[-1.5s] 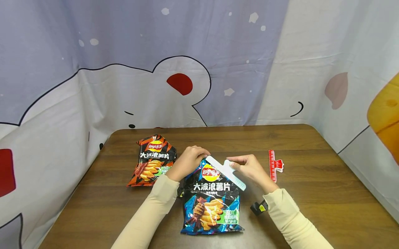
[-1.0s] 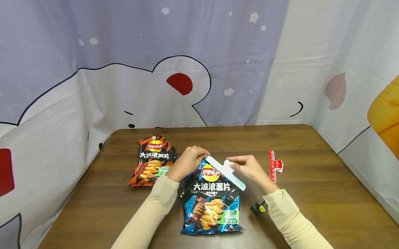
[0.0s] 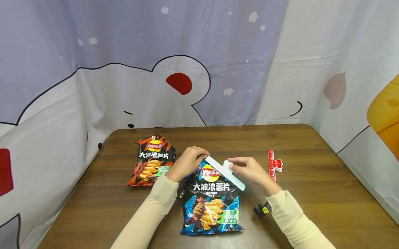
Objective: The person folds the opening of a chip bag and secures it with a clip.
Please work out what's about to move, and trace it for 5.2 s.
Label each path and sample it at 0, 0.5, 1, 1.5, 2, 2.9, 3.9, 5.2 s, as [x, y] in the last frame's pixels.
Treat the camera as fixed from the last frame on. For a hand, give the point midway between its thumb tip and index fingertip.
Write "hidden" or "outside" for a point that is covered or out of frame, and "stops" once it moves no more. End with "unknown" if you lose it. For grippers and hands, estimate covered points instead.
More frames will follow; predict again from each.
blue and black chip bag: [211, 196] [211, 197] [212, 194] [213, 186] [215, 178] [217, 171] [220, 165] [229, 163]
white bag clip: [226, 172] [226, 172] [227, 170] [228, 164] [230, 158] [230, 151] [231, 146] [236, 146]
left hand: [209, 155] [208, 155] [207, 152] [200, 145] [195, 144] [195, 147] [198, 148] [205, 150]
right hand: [228, 163] [227, 167] [228, 165] [230, 159] [232, 154] [233, 149] [237, 147] [243, 149]

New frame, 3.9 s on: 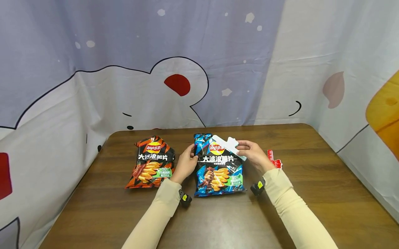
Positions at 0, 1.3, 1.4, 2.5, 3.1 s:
blue and black chip bag: [219, 165] [228, 164] stops

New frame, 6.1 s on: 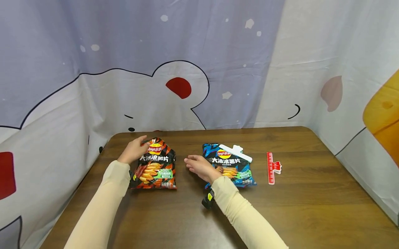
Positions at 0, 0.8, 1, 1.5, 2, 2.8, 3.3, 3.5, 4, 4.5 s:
orange and black chip bag: [154, 165] [153, 164] [153, 164] [155, 166] [154, 169] [155, 172] [158, 174] [160, 175] [166, 180] [168, 183]
left hand: [149, 139] [150, 139] [151, 139] [152, 139] [153, 140] [157, 140] [158, 142] [159, 143] [165, 144] [168, 147]
right hand: [186, 157] [180, 160] [178, 161] [175, 162] [174, 161] [175, 163] [178, 164] [180, 165] [186, 168] [188, 170]

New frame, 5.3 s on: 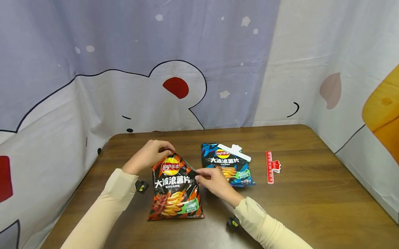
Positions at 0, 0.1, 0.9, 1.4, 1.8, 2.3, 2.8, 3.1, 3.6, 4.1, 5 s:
orange and black chip bag: [175, 188] [176, 188] [183, 190] [187, 191] [187, 192] [188, 192] stops
left hand: [174, 151] [175, 151] [181, 154] [184, 154] [184, 155] [184, 154] [183, 155] stops
right hand: [194, 174] [195, 174] [203, 174] [205, 174] [206, 174] [206, 173] [206, 173] [206, 173] [207, 174] [207, 175] [207, 179]

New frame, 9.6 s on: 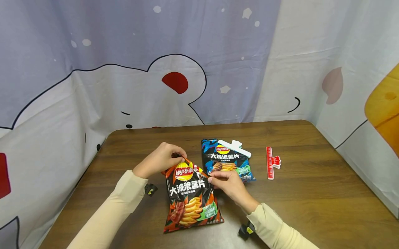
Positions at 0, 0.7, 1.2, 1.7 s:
right hand: [208, 177] [208, 177] [213, 170] unknown

